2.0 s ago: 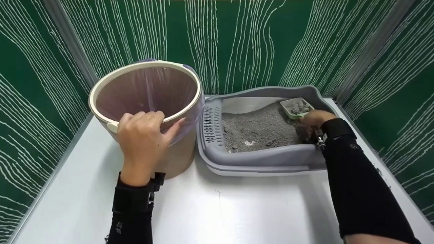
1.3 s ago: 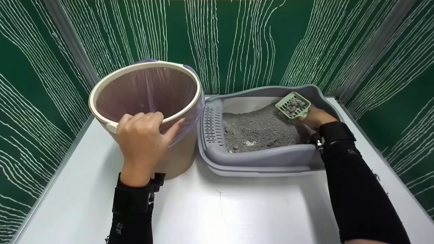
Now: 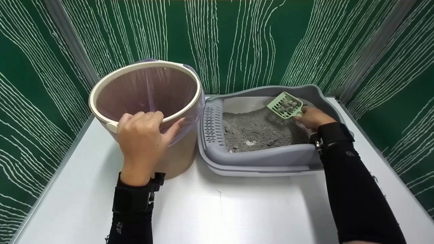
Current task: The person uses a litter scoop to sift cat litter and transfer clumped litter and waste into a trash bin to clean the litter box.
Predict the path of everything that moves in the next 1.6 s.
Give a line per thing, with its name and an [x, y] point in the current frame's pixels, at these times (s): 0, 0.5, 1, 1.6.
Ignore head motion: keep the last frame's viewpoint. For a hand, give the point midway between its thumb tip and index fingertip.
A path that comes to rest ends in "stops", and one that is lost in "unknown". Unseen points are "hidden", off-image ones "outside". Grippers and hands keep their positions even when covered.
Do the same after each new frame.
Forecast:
green slotted litter scoop: [286, 106] [284, 109] [270, 101] [227, 53]
right hand: [304, 117] [303, 119] [290, 111] [253, 66]

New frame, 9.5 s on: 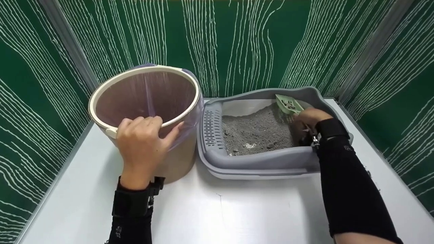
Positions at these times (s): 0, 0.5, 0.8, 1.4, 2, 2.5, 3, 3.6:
green slotted litter scoop: [290, 106] [288, 104] [287, 105] [285, 107] [280, 104] [278, 109] [261, 95] [189, 71]
right hand: [302, 121] [303, 115] [301, 117] [301, 119] [295, 111] [296, 108] [281, 106] [219, 85]

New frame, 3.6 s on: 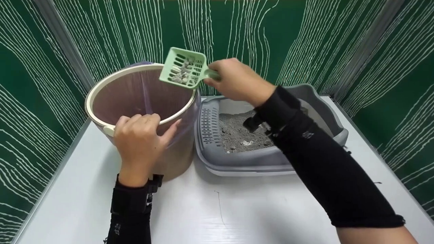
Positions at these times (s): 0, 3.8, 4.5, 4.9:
green slotted litter scoop: [185, 68] [294, 112] [289, 107] [286, 106]
right hand: [216, 82] [313, 116] [305, 122] [302, 122]

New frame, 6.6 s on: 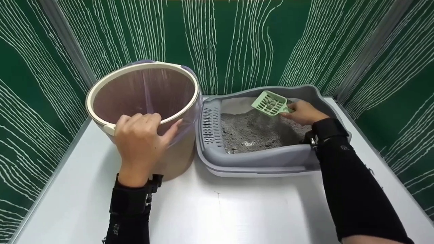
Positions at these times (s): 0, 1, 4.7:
green slotted litter scoop: [271, 104] [189, 63] hidden
right hand: [290, 114] [224, 82] unknown

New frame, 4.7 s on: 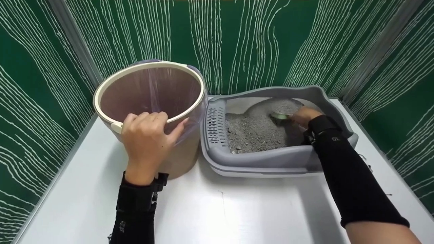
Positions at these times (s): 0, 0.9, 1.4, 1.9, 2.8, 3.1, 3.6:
green slotted litter scoop: hidden [276, 111] [271, 111] [268, 107] [267, 110] [266, 108] [255, 70]

